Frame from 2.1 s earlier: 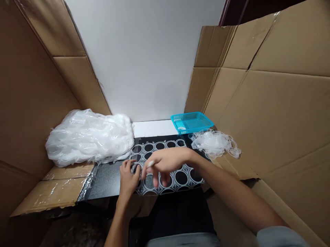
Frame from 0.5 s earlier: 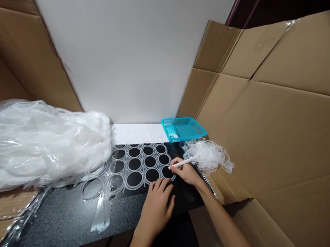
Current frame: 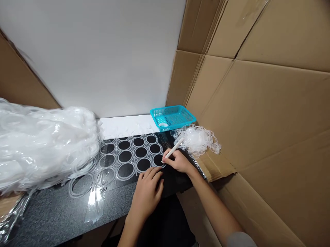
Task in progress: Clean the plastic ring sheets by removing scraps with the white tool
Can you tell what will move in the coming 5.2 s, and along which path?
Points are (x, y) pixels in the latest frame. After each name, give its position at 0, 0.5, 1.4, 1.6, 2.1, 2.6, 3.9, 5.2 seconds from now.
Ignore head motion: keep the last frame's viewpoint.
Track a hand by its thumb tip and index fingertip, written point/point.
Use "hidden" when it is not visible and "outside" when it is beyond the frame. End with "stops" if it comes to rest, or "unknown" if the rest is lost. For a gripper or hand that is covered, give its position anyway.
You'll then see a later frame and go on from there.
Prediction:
white pen-shaped tool: (173, 150) (174, 170) (170, 134) (164, 140) (167, 140) (167, 140) (172, 148) (167, 139)
left hand: (161, 180)/(166, 174) (161, 180)/(164, 177) (161, 180)/(164, 182) (161, 171)/(163, 166) (166, 176)/(163, 163) (165, 176)/(163, 163) (167, 172)/(165, 162) (165, 177)/(163, 174)
right hand: (162, 159)/(163, 160) (162, 162)/(155, 161) (158, 139)/(155, 138) (156, 150)/(156, 150) (158, 150)/(159, 152) (157, 150)/(158, 152) (159, 153)/(157, 156) (155, 133)/(150, 133)

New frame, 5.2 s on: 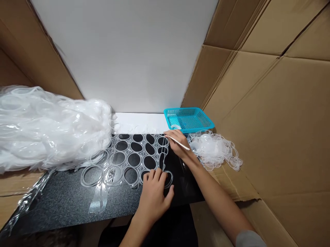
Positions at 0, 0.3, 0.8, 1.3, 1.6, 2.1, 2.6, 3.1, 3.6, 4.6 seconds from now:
white pen-shaped tool: (178, 143) (182, 139) (179, 150) (179, 161) (178, 151) (176, 167) (173, 128) (165, 147) stops
left hand: (170, 184)/(169, 180) (166, 182)/(167, 179) (170, 182)/(169, 169) (170, 179)/(169, 166) (170, 181)/(168, 167) (171, 178)/(168, 166) (170, 184)/(170, 171) (156, 181)/(156, 169) stops
right hand: (166, 135)/(161, 133) (166, 140)/(161, 140) (165, 156)/(162, 158) (165, 159)/(161, 161) (164, 156)/(162, 159) (164, 159)/(158, 156) (164, 126)/(160, 124) (151, 154)/(149, 155) stops

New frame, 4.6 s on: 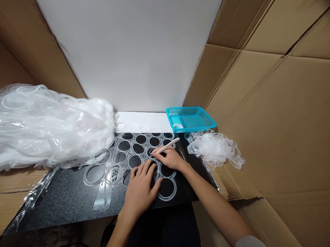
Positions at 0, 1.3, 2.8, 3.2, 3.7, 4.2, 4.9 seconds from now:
white pen-shaped tool: (167, 146) (162, 158) (167, 163) (168, 162) (168, 165) (162, 184) (169, 140)
left hand: (159, 177)/(158, 166) (161, 175)/(158, 165) (152, 197)/(154, 184) (152, 196)/(153, 183) (152, 197)/(154, 184) (156, 197)/(155, 181) (155, 197)/(155, 185)
right hand: (154, 154)/(151, 156) (154, 153)/(150, 152) (151, 172)/(148, 174) (151, 171)/(148, 174) (151, 173)/(147, 175) (150, 177)/(144, 176) (162, 136)/(157, 136)

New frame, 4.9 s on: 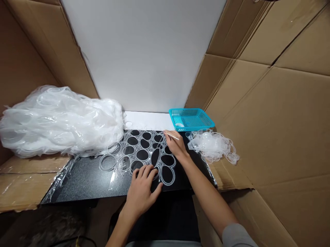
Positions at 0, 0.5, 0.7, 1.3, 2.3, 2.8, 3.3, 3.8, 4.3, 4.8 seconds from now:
white pen-shaped tool: (172, 136) (199, 132) (180, 148) (169, 166) (160, 196) (163, 149) (155, 159) (154, 166) (151, 168) (146, 185)
translucent plastic ring sheet: (143, 153) (144, 156) (144, 155) (143, 157) stops
left hand: (160, 182)/(159, 172) (155, 182)/(158, 177) (149, 182)/(152, 178) (145, 192)/(151, 185) (145, 191)/(151, 187) (146, 189)/(151, 187) (135, 195)/(140, 188) (134, 194)/(139, 184) (136, 194)/(139, 184) (137, 193)/(140, 183)
right hand: (166, 132)/(161, 132) (182, 129)/(177, 129) (167, 150)/(163, 151) (153, 177)/(151, 179) (151, 183)/(145, 181) (159, 147)/(155, 149) (145, 161)/(141, 162) (138, 175)/(135, 178) (137, 177)/(135, 179) (138, 177)/(132, 175)

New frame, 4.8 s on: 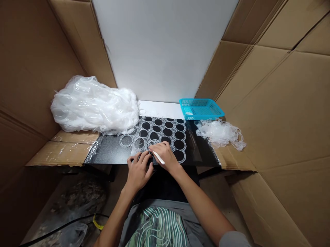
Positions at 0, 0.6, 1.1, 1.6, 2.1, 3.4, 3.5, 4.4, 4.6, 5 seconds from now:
white pen-shaped tool: (157, 156) (169, 120) (167, 129) (165, 131) (161, 145) (151, 131) (157, 127) (165, 122) stops
left hand: (150, 162)/(153, 156) (150, 163)/(152, 160) (152, 147)/(153, 141) (153, 149)/(154, 143) (153, 148)/(152, 142) (145, 149)/(146, 142) (145, 149)/(147, 142) (142, 149)/(144, 144) (142, 149)/(144, 145) (157, 142)/(159, 136)
right hand: (151, 150)/(146, 149) (163, 119)/(160, 120) (155, 135)/(153, 137) (153, 138)/(152, 139) (153, 139)/(150, 138) (142, 134)/(138, 136) (147, 127)/(144, 129) (155, 128)/(154, 131) stops

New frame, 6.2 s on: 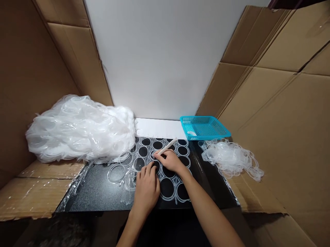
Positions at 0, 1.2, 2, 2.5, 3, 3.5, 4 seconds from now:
white pen-shaped tool: (166, 148) (167, 147) (166, 152) (163, 156) (168, 149) (168, 150) (162, 160)

